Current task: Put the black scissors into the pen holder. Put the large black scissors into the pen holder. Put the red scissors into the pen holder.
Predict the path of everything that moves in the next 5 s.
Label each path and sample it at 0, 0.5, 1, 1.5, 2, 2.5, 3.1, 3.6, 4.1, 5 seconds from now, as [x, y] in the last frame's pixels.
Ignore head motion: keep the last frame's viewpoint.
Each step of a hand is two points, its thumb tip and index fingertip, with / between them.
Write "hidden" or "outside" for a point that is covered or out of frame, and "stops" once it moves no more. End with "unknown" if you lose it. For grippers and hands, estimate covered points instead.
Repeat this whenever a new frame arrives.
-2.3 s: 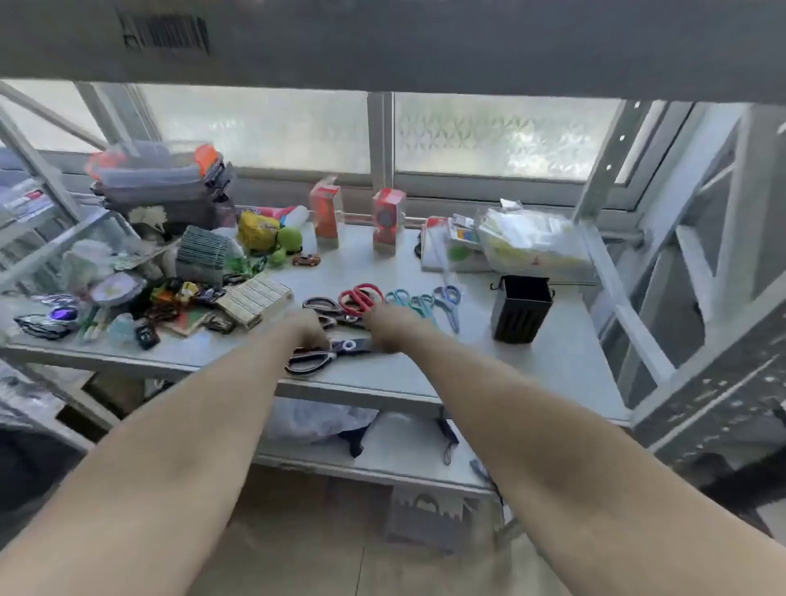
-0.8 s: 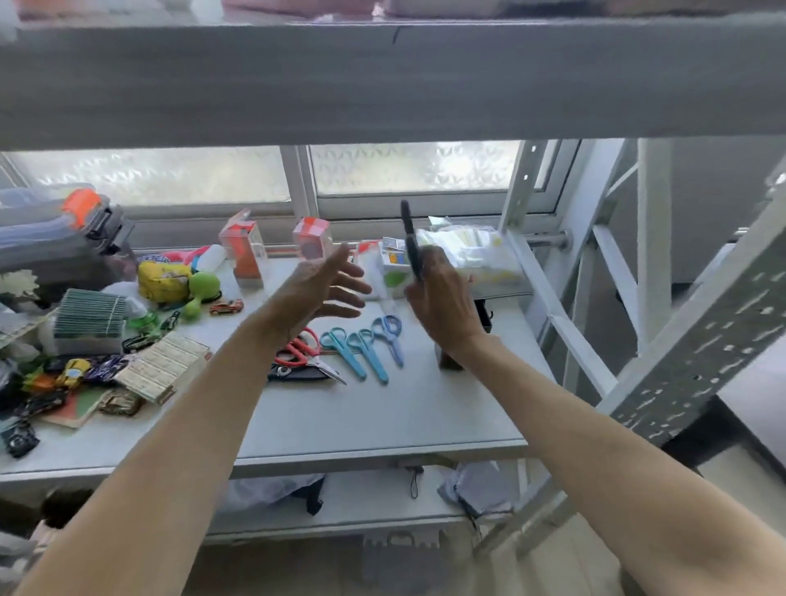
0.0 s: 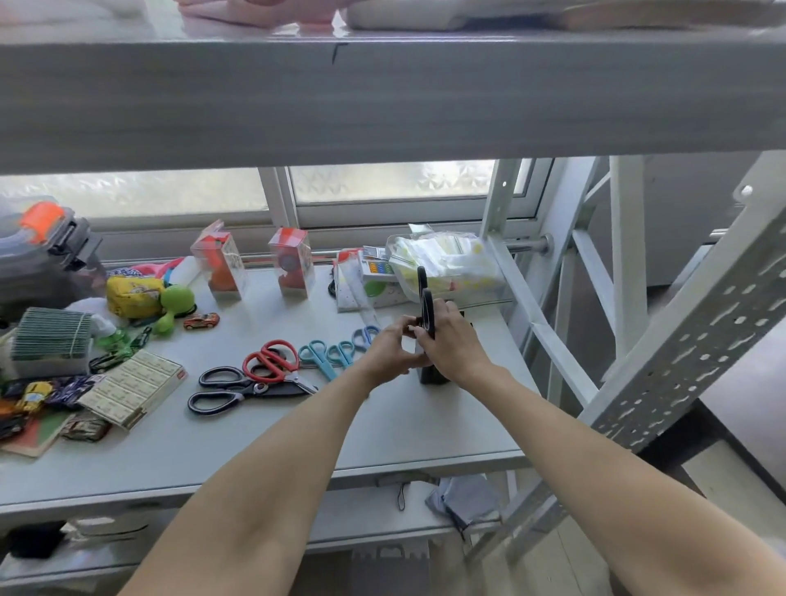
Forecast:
large black scissors: [243, 390] [243, 390] [243, 390] [238, 388] [239, 393] [305, 301] [460, 272] [432, 308] [425, 301] [425, 301]
left hand: [429, 358]/[422, 327] [430, 358]/[419, 322] [348, 350]/[346, 338] [198, 393]/[189, 387] [204, 383]/[203, 388] [263, 297]/[265, 307] [430, 357]/[413, 306] [427, 360]/[422, 323] [411, 361]/[407, 320] [256, 359]/[257, 369]
right hand: [418, 327]/[428, 316] [410, 289]/[419, 266] [332, 291]/[332, 291] [279, 398]/[281, 391] [273, 394]/[280, 373] [309, 304]/[313, 282] [440, 297]/[448, 302] [425, 326]/[426, 329] [467, 270]/[452, 258] [312, 385]/[304, 364]

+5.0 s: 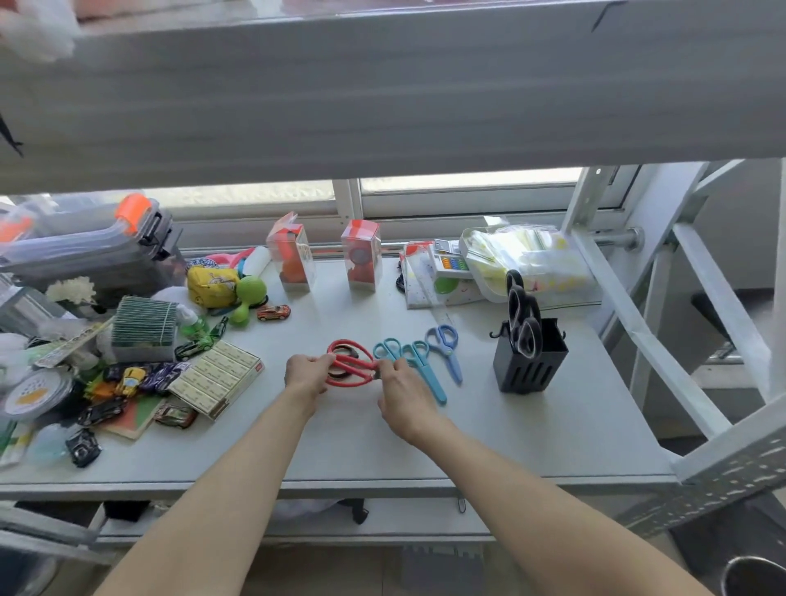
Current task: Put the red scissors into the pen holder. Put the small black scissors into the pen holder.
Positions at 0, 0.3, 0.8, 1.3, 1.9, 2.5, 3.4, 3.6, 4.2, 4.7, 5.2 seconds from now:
red scissors: [357, 366] [372, 350] [576, 319] [567, 298] [541, 330] [556, 333] stops
small black scissors: [345, 366] [345, 366] [345, 366] [345, 366] [345, 366] [345, 366] [346, 378] [349, 392] [359, 382] [484, 325] [609, 278]
left hand: [332, 356]/[333, 366] [362, 322]/[361, 337] [467, 333]/[464, 332] [523, 366]/[509, 314] [524, 364]/[513, 326] [488, 361]/[484, 321] [332, 369]/[333, 363] [333, 379]/[329, 369] [346, 364]/[339, 365] [416, 321]/[415, 327] [531, 368]/[505, 318]
right hand: [390, 387]/[380, 364] [375, 370]/[386, 347] [531, 314]/[534, 323] [546, 319]/[547, 318] [531, 367]/[534, 353] [583, 286]/[567, 263] [373, 385]/[365, 372] [376, 395]/[367, 386] [377, 378]/[368, 365] [460, 317]/[466, 304] [595, 268]/[577, 283]

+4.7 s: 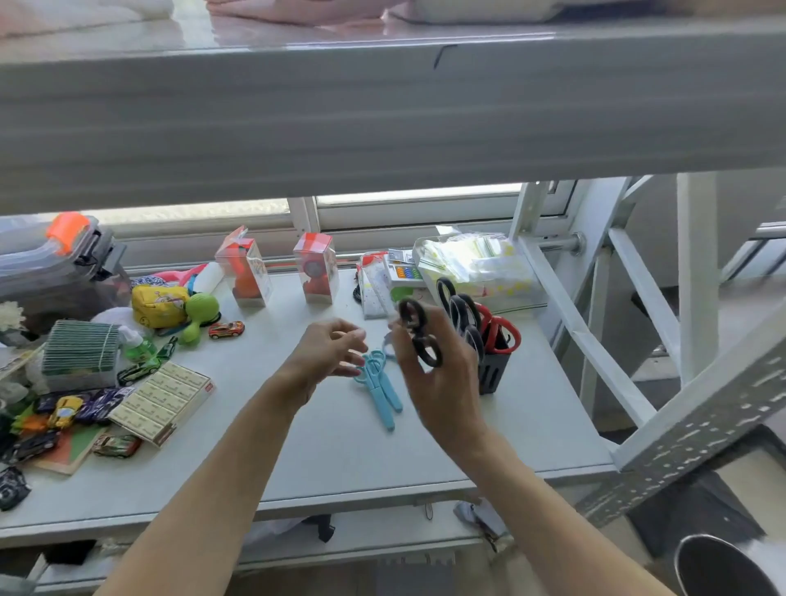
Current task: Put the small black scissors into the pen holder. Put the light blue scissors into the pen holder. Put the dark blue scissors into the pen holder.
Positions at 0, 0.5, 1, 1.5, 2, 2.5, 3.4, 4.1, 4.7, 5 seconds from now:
small black scissors: [418, 333] [538, 282] [517, 312] [497, 339] stops
light blue scissors: [377, 394] [377, 394] [377, 394] [377, 394] [373, 380] [386, 380] [525, 296] hidden hidden hidden
left hand: [365, 331]/[365, 337] [478, 371]/[454, 324] [476, 363]/[460, 335] [410, 356]/[405, 330] [362, 374]/[355, 363] [390, 357]/[379, 365] [475, 370]/[452, 331] [466, 374]/[453, 335] [364, 367]/[362, 361] [362, 374]/[369, 377]
right hand: [398, 326]/[402, 313] [526, 273]/[513, 288] [488, 295]/[492, 337] [519, 287]/[505, 303] [375, 402]/[383, 382] [384, 392]/[391, 387] [510, 303]/[513, 304] [535, 332]/[503, 315] [399, 388]/[388, 364] [402, 398]/[393, 385]

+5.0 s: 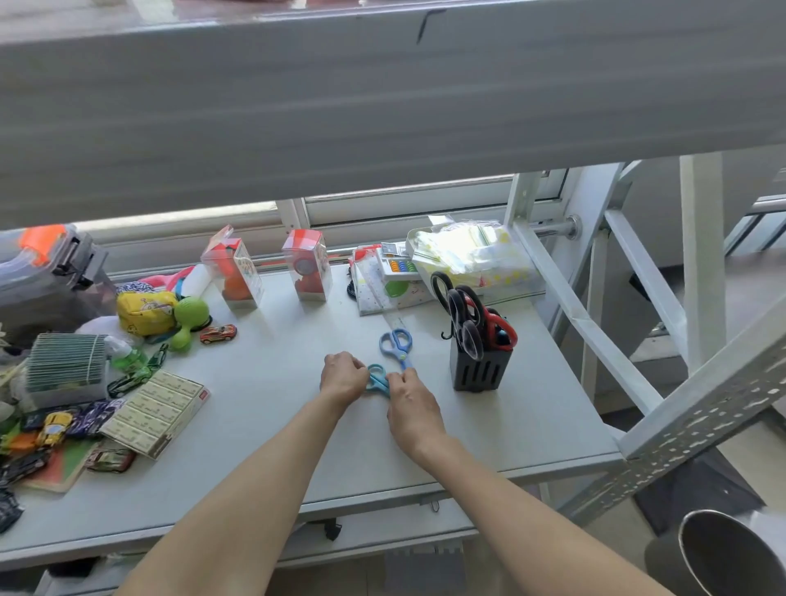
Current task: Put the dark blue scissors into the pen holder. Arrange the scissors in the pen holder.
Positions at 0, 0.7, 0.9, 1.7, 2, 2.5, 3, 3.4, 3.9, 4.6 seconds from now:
light blue scissors: [379, 382] [489, 384] [575, 346] [505, 304] [494, 310] [505, 319] [505, 319] [505, 319] [505, 319] hidden
dark blue scissors: [398, 349] [398, 349] [398, 349] [398, 349] [398, 349] [398, 349] [394, 355] [398, 373] [554, 368] [517, 293]
left hand: [359, 373]/[367, 376] [425, 360]/[418, 353] [457, 370]/[437, 329] [480, 363]/[462, 327] [481, 363]/[462, 329] [386, 356]/[387, 328] [371, 363]/[381, 355] [384, 359]/[383, 368] [447, 364]/[434, 334] [486, 364]/[469, 325]
right hand: [402, 397]/[392, 383] [470, 383]/[471, 388] [545, 340]/[544, 347] [513, 287]/[506, 333] [499, 304]/[489, 316] [456, 389]/[445, 396] [416, 374]/[404, 365] [410, 389]/[406, 366] [522, 368]/[537, 370] [506, 294]/[510, 294]

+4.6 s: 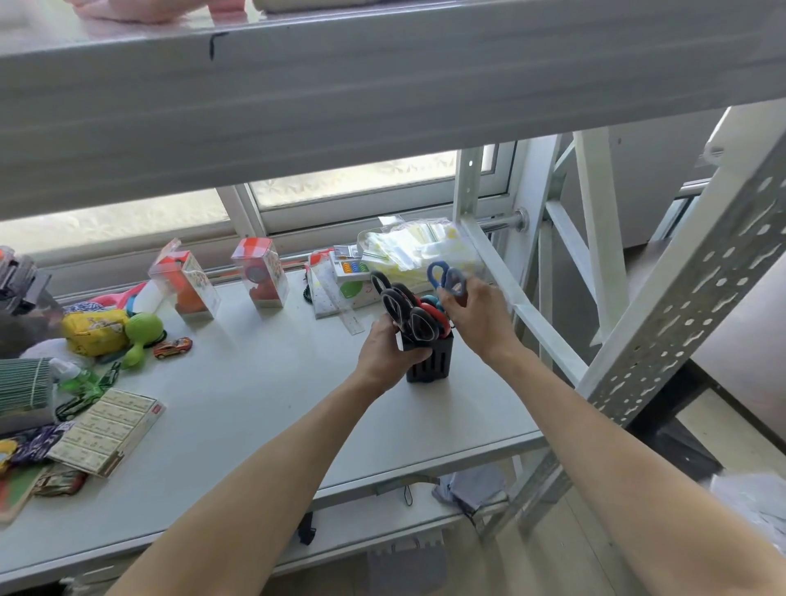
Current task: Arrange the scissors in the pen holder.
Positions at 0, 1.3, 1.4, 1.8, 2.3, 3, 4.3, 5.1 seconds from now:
black scissors with white-lined handles: [410, 318] [394, 302] [396, 304] [391, 309] [390, 312] [385, 318] [383, 322] [382, 314]
red scissors: [436, 318] [414, 303] [414, 303] [409, 308] [410, 309] [402, 313] stops
small black scissors: hidden [423, 305] [424, 307] [417, 311] [418, 318] [413, 324] stops
light blue scissors: [430, 302] [434, 313] [434, 314] [428, 320] [426, 325] [423, 333] [422, 338] [416, 333]
light blue scissors: hidden [440, 315] [440, 317] [434, 319] [432, 327] [429, 330] [428, 338] [423, 333]
dark blue scissors: [446, 283] [445, 306] [444, 307] [436, 311] [436, 319] [436, 324] [434, 335] [429, 330]
black slotted pen holder: [429, 356] [429, 356] [429, 356] [429, 356] [429, 356] [429, 356] [429, 356] [405, 370]
left hand: [429, 353]/[413, 318] [432, 327]/[402, 282] [430, 330]/[405, 286] [422, 335]/[405, 294] [425, 346]/[415, 303] [419, 349]/[408, 313] [420, 359]/[420, 322] [405, 378]/[381, 318]
right hand: [440, 285]/[446, 285] [421, 342]/[434, 285] [418, 348]/[419, 272] [416, 353]/[404, 281] [406, 356]/[412, 305] [419, 352]/[414, 292] [417, 361]/[426, 305] [418, 373]/[442, 302]

